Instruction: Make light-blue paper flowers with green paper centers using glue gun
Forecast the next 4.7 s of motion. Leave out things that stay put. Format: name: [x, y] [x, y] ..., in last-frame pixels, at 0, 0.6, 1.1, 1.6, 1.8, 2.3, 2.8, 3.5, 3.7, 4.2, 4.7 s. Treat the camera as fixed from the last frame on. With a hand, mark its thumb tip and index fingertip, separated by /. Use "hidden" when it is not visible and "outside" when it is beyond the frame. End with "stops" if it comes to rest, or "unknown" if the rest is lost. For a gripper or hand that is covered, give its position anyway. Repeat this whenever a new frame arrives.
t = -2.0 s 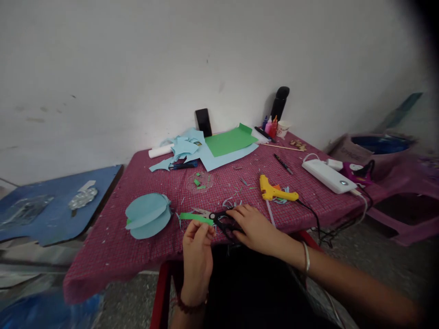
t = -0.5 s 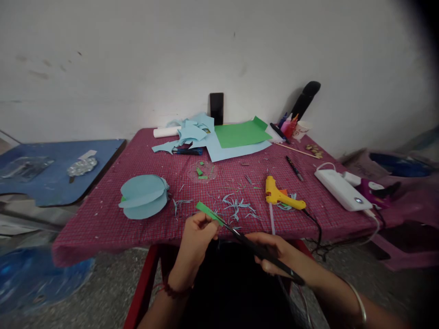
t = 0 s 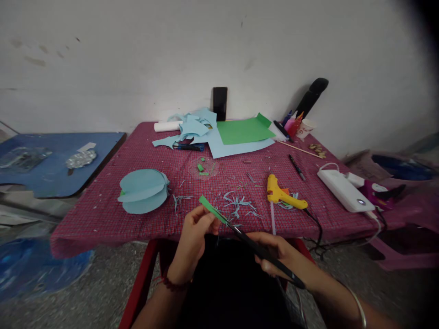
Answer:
black-handled scissors: [252, 244] [253, 246] [251, 247] [249, 246] [252, 247] [253, 248] [253, 249] [253, 221] [248, 213] [227, 200] [227, 200]
narrow green paper strip: [213, 210] [214, 212] [211, 212] [218, 219] [226, 224] [231, 224] [230, 225] [219, 224] [218, 215] [225, 220] [213, 208]
left hand: [215, 214]/[216, 219] [210, 207]/[207, 212] [209, 208]/[206, 213] [216, 214]/[211, 220] [222, 218]/[219, 223] [226, 219]/[223, 223] [228, 218]/[223, 223] [221, 221]/[213, 220] [219, 217]/[214, 218] [224, 224]/[224, 227] [222, 217]/[218, 215]
right hand: [260, 271]/[240, 241] [259, 272]/[240, 243] [257, 271]/[242, 245] [263, 271]/[240, 247] [259, 268]/[239, 244] [254, 269]/[239, 241] [254, 268]/[240, 244] [249, 235]/[244, 216] [248, 222]/[242, 205] [233, 223]/[230, 220] [227, 215]/[231, 216]

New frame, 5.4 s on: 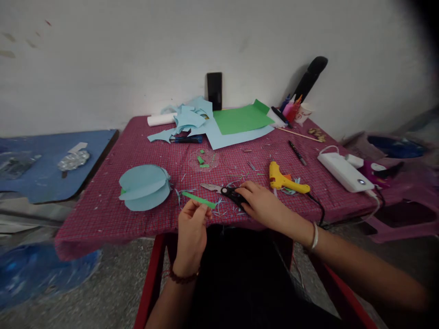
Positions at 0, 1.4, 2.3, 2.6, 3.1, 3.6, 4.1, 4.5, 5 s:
black-handled scissors: [229, 192] [229, 189] [242, 220] [244, 232] [246, 232] [248, 232] stops
narrow green paper strip: [199, 200] hidden [207, 210] [212, 210] [208, 207] [214, 209] stops
left hand: [209, 204]/[205, 208] [217, 217]/[222, 220] [203, 207]/[197, 209] [208, 207]/[200, 213] [203, 203]/[196, 207] [210, 205]/[203, 210] [210, 204]/[203, 210] [211, 205]/[205, 210] [213, 207]/[207, 212]
right hand: [245, 201]/[236, 194] [232, 210]/[226, 209] [260, 247]/[235, 213] [253, 256]/[233, 224] [263, 255]/[239, 227] [257, 255]/[236, 226] [253, 251]/[237, 227] stops

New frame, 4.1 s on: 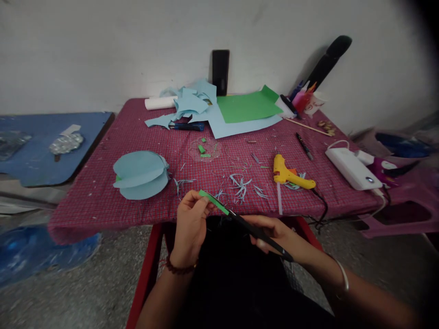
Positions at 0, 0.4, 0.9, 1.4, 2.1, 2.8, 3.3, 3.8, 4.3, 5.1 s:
black-handled scissors: [250, 228] [251, 228] [251, 228] [251, 230] [253, 229] [257, 214] [248, 223] [246, 224] [245, 224] [234, 180]
narrow green paper strip: [215, 202] [216, 203] [216, 204] [220, 206] [228, 211] [216, 206] [221, 197] [224, 217] [225, 217] [216, 196]
left hand: [210, 196]/[202, 202] [211, 197]/[204, 202] [213, 199]/[207, 203] [217, 201]/[210, 205] [226, 206]/[218, 209] [223, 203]/[217, 202] [222, 198]/[221, 208] [226, 204]/[220, 212] [227, 205]/[222, 213] [218, 197]/[219, 190]
right hand: [253, 245]/[237, 220] [254, 249]/[238, 219] [253, 247]/[239, 221] [251, 248]/[237, 221] [254, 246]/[237, 218] [269, 236]/[248, 210] [254, 245]/[235, 215] [256, 248]/[234, 220] [252, 244]/[233, 222] [245, 189]/[237, 176]

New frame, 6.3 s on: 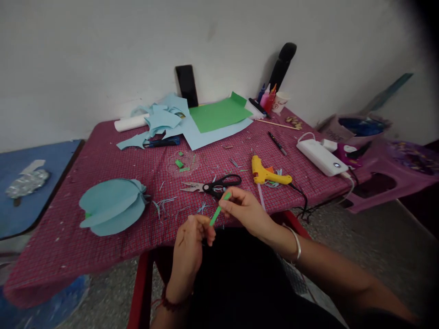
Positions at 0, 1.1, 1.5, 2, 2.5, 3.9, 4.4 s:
black-handled scissors: [212, 188] [212, 188] [212, 189] [218, 202] [222, 234] stops
narrow green paper strip: [219, 209] [193, 219] [187, 217] [184, 219] [188, 219] [196, 222] [201, 224]
left hand: [196, 215]/[212, 227] [194, 216]/[192, 224] [187, 216]/[185, 221] [182, 217]/[180, 222] [186, 216]/[186, 226] [194, 220]/[191, 229] [200, 221]/[197, 229]
right hand: [218, 204]/[223, 206] [217, 221]/[216, 221] [227, 196]/[215, 186] [227, 214]/[215, 195] [230, 253]/[217, 232] [230, 254]/[218, 236] [228, 253]/[216, 233]

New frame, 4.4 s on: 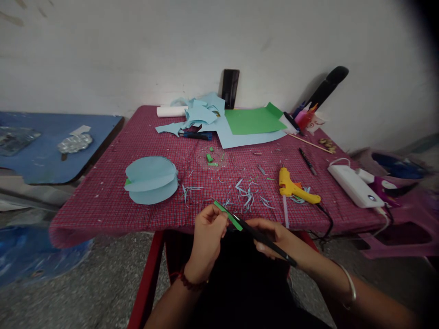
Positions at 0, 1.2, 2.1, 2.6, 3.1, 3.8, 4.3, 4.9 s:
black-handled scissors: [253, 232] [269, 231] [262, 235] [260, 234] [260, 234] [260, 235] [238, 190] [236, 187]
narrow green paper strip: [228, 216] [212, 205] [212, 206] [213, 207] [213, 206] [219, 208] [219, 208] [228, 211]
left hand: [227, 213]/[223, 220] [213, 204]/[211, 207] [212, 206]/[212, 209] [213, 206]/[212, 211] [215, 203]/[211, 208] [219, 207]/[218, 212] [217, 207]/[214, 211] [204, 206]/[203, 200]
right hand: [254, 250]/[238, 229] [267, 247]/[252, 219] [269, 252]/[249, 234] [263, 250]/[250, 235] [263, 251]/[250, 236] [261, 252]/[250, 239] [254, 201]/[244, 189] [242, 203]/[242, 207]

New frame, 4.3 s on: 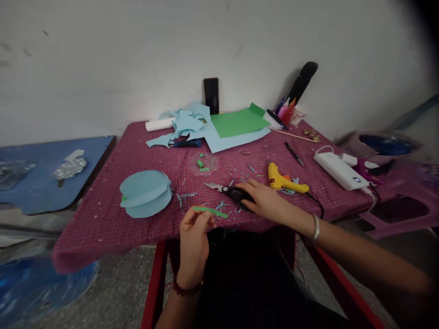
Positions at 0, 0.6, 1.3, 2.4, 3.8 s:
narrow green paper strip: [211, 211] [220, 213] [222, 230] [224, 241] [238, 225]
left hand: [210, 211]/[208, 214] [198, 212]/[196, 206] [222, 223]/[218, 229] [230, 222]/[228, 233] [236, 227]/[238, 235]
right hand: [246, 200]/[235, 189] [233, 204]/[233, 207] [227, 209]/[226, 213] [237, 222]/[229, 225] [242, 220]/[239, 226]

